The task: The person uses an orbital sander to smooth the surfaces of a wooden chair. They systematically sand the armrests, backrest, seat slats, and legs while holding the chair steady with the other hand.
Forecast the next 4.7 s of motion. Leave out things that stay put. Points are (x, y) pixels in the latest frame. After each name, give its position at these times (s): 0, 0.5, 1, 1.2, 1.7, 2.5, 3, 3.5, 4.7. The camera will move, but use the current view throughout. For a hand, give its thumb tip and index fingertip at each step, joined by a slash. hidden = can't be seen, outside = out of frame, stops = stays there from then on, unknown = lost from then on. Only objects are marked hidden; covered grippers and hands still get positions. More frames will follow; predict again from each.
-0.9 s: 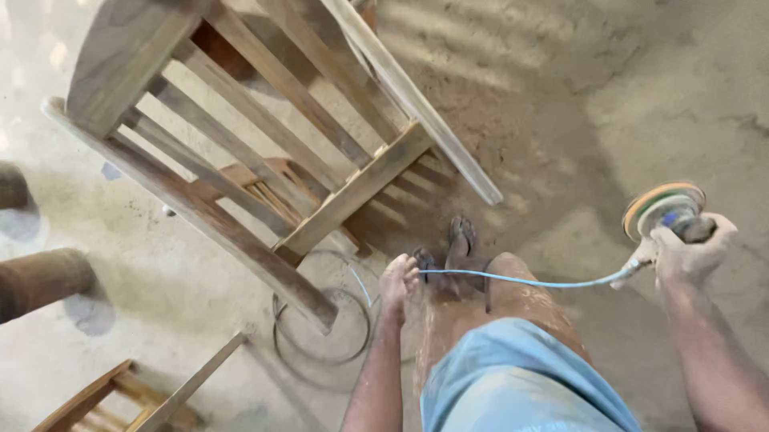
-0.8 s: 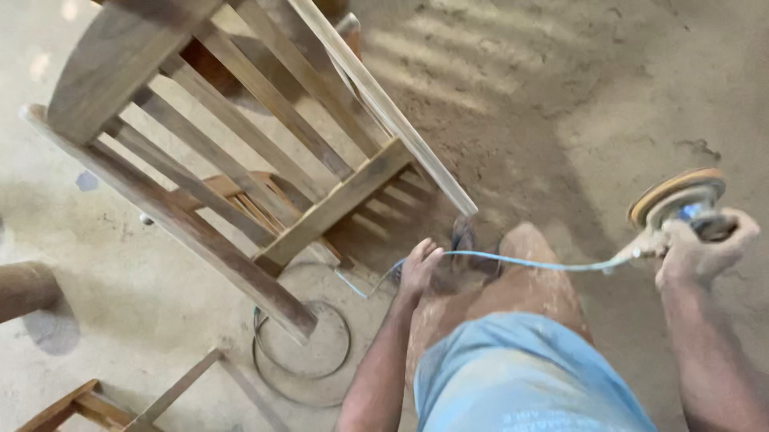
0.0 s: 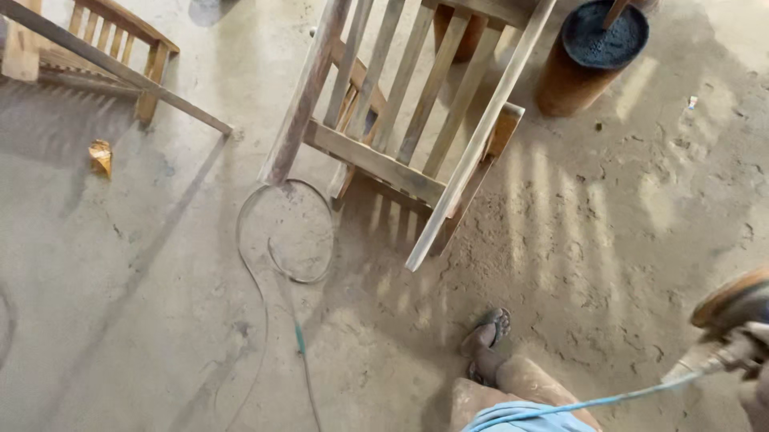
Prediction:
orbital sander: (738, 314) (535, 280) (462, 245) hidden hidden hidden (444, 235) (465, 220) (478, 196)
blue power cord: (565, 408) outside (530, 317) (520, 306) (511, 289) (516, 294) (521, 290) (536, 274) (538, 261)
left hand: (342, 401)/(337, 400) (434, 411)/(410, 400) (446, 228)/(419, 229) (446, 237)/(417, 234) (447, 228)/(417, 226) (439, 230)/(411, 233) (438, 228)/(409, 232) (434, 232)/(412, 234) (423, 233)/(404, 242)
right hand: (673, 326)/(714, 299) (544, 290)/(550, 257) (451, 254)/(443, 241) (434, 248)/(427, 241) (427, 252)/(421, 245) (435, 251)/(432, 242) (451, 249)/(440, 236) (464, 227)/(461, 207) (473, 204)/(476, 179)

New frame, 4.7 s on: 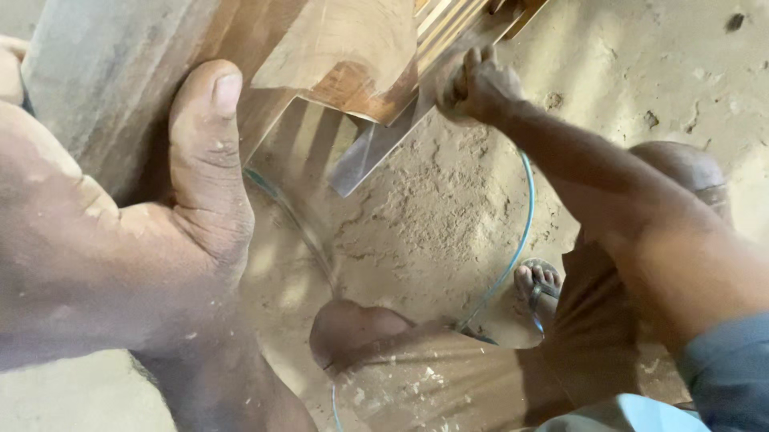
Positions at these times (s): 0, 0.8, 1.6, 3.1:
orbital sander: (459, 86) (461, 60) (484, 47) (518, 144)
blue power cord: (520, 246) (491, 238) (515, 232) (544, 303)
left hand: (202, 114)/(70, 131) (184, 136)/(93, 129) (187, 131)/(101, 116) (168, 85)/(6, 113)
right hand: (443, 101)/(466, 48) (444, 67)/(494, 15) (471, 74)/(490, 26) (513, 180)/(560, 98)

